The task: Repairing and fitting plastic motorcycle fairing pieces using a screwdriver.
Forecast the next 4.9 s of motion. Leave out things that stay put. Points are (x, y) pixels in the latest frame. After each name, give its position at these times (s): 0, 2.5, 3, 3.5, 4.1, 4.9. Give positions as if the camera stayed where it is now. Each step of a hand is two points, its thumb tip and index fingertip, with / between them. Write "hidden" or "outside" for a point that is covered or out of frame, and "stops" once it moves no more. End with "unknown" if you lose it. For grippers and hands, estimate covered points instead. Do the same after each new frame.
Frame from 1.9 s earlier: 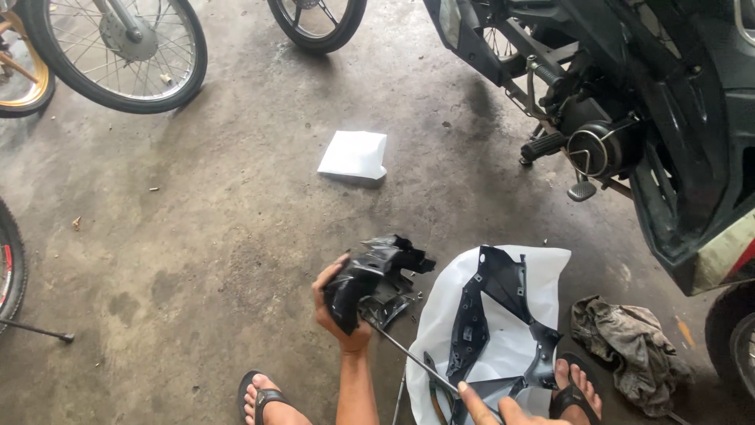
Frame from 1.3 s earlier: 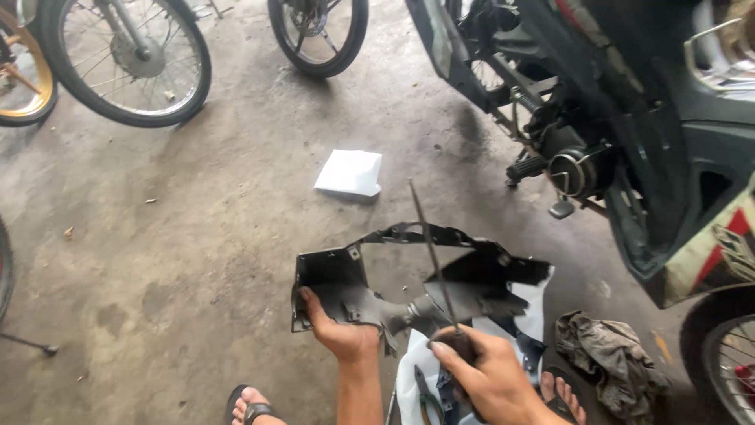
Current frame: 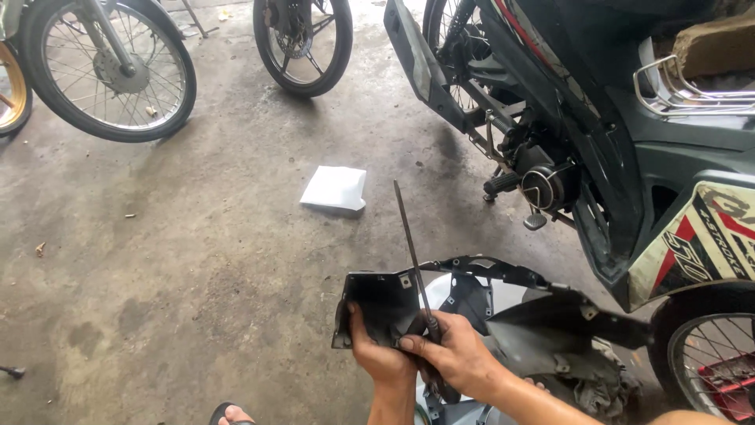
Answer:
black plastic handlebar fairing: (478, 321) (309, 294) (308, 288) (304, 286) (364, 292) (460, 322)
long screwdriver with black handle: (420, 283) (362, 406) hidden hidden (390, 316) (403, 297)
left hand: (351, 308)/(374, 288) (307, 331)/(275, 317) (322, 348)/(269, 312) (316, 330)/(268, 308) (284, 316)/(281, 293) (332, 308)/(357, 280)
right hand: (402, 339)/(408, 343) (525, 391)/(529, 375) unknown

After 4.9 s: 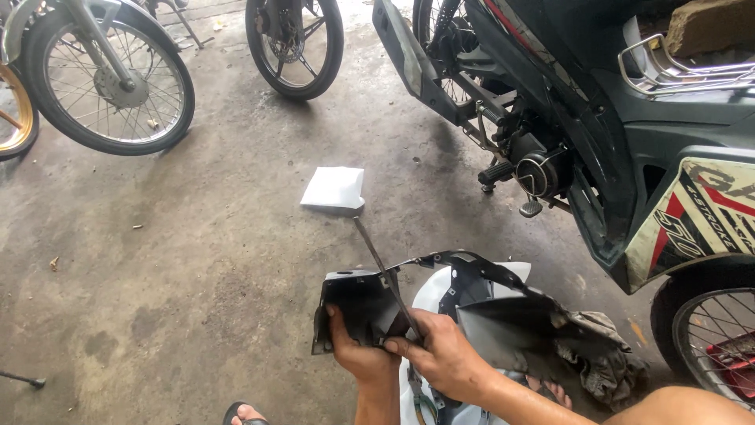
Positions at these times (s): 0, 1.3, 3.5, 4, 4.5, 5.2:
black plastic handlebar fairing: (454, 319) (392, 316) (361, 339) (368, 341) (360, 338) (334, 321)
long screwdriver with black handle: (396, 296) (396, 291) hidden hidden (431, 373) (585, 296)
left hand: (329, 310)/(352, 282) (368, 313)/(349, 244) (306, 346)/(318, 283) (316, 328)/(322, 281) (302, 338)/(319, 283) (287, 331)/(282, 278)

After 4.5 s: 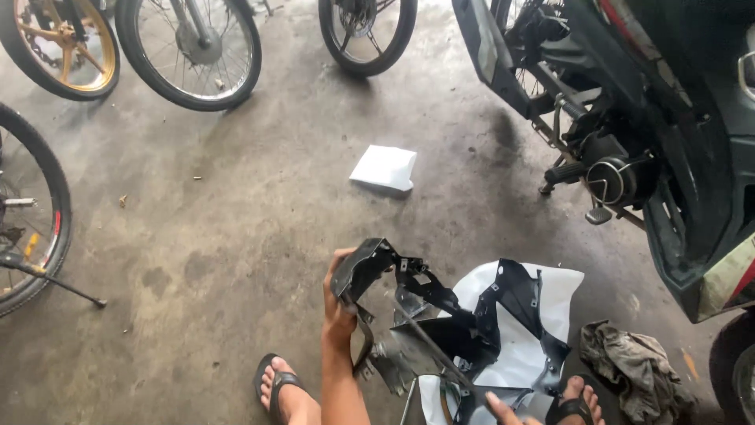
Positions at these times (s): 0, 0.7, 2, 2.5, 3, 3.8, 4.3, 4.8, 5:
black plastic handlebar fairing: (403, 316) (380, 296) (393, 275) (426, 268) (463, 239) (402, 244) (409, 252) (431, 263) (440, 266)
long screwdriver with black handle: (452, 368) (652, 305) (442, 334) (466, 320) (486, 300) (439, 384) (457, 366) (471, 360) (480, 356)
left hand: (351, 306)/(367, 259) (340, 296)/(334, 248) (362, 264)/(340, 242) (409, 262)/(367, 240) (421, 271)/(463, 288) (361, 268)/(382, 253) (361, 268)/(387, 254) (375, 265)/(410, 258) (384, 267)/(418, 262)
right hand: (523, 416)/(560, 404) (653, 387)/(669, 378) (438, 372)/(429, 366) (448, 326)/(443, 335) (461, 297)/(460, 299) (485, 406)/(480, 377) (518, 408)/(493, 386) unknown

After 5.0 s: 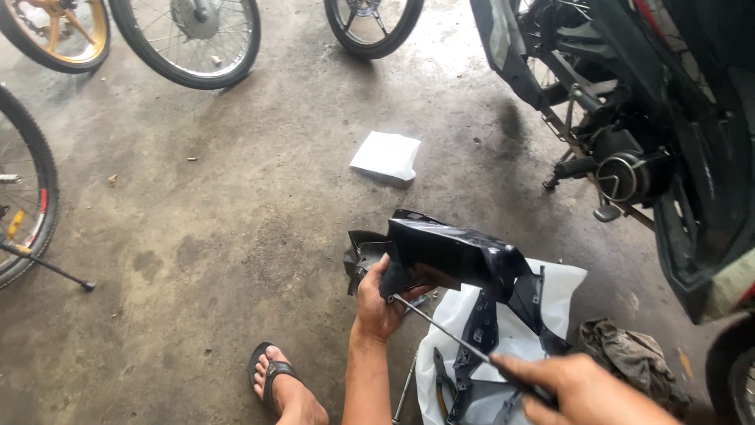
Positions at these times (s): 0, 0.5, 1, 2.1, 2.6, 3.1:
black plastic handlebar fairing: (439, 257) (449, 270) (452, 274) (409, 227) (426, 225) (455, 230)
long screwdriver with black handle: (474, 351) (483, 317) (485, 310) (441, 283) (458, 268) (450, 271)
left hand: (381, 255)/(416, 251) (402, 266)/(431, 267) (411, 269)/(433, 272) (357, 254)/(389, 237) (373, 261)/(422, 256) (396, 258)/(432, 252)
right hand: (523, 402)/(492, 359) (523, 338)/(498, 324) (526, 331)/(502, 316) (432, 329)/(433, 334) (422, 292)/(422, 303) (432, 302)/(441, 311)

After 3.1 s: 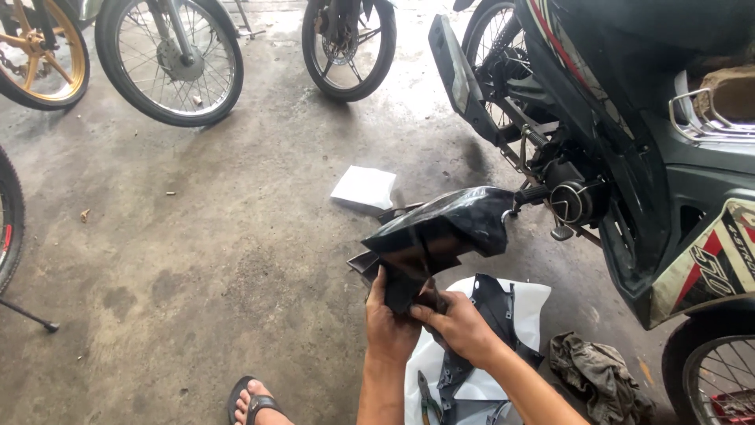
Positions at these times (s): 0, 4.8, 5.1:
black plastic handlebar fairing: (431, 242) (396, 252) (392, 248)
long screwdriver with black handle: (427, 281) hidden (369, 274)
left hand: (378, 270)/(411, 263) (339, 273)/(370, 261) (337, 273)/(376, 255)

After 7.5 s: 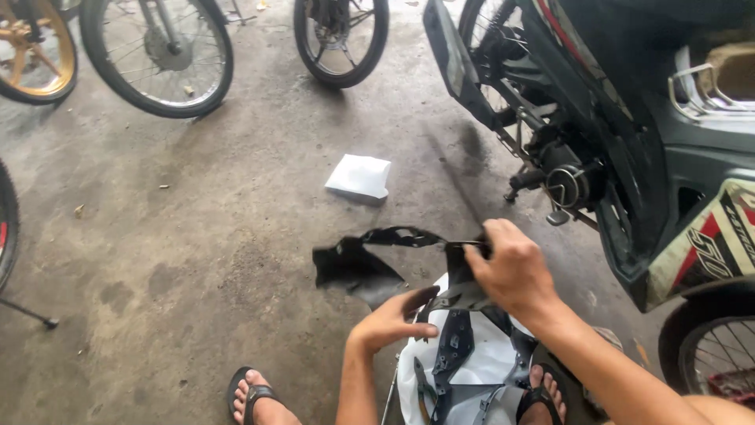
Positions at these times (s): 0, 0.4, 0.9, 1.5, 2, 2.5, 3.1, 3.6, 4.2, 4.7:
black plastic handlebar fairing: (407, 266) (380, 286) (344, 267) (348, 271) (358, 270) (357, 266) (352, 267) (358, 265) (346, 258) (341, 256)
long screwdriver with black handle: (464, 198) (397, 202) (400, 225) (447, 331) (449, 335) (448, 348) (445, 348) (444, 355) (454, 352) (448, 362)
left hand: (430, 325)/(434, 289) (442, 311)/(428, 269) (362, 277)/(373, 267) (360, 282)/(375, 277) (380, 285)/(387, 281) (381, 282)/(388, 279) (384, 285)/(385, 280) (396, 291)/(398, 281) (383, 269)/(386, 267) (384, 275)/(384, 265)
right hand: (470, 247)/(486, 234) (410, 248)/(429, 234) (419, 267)/(428, 264) (475, 343)/(457, 324) (496, 352)/(458, 321) (496, 372)/(464, 336) (491, 382)/(450, 337) (496, 386)/(454, 346) (483, 376)/(462, 357) (478, 381)/(459, 373)

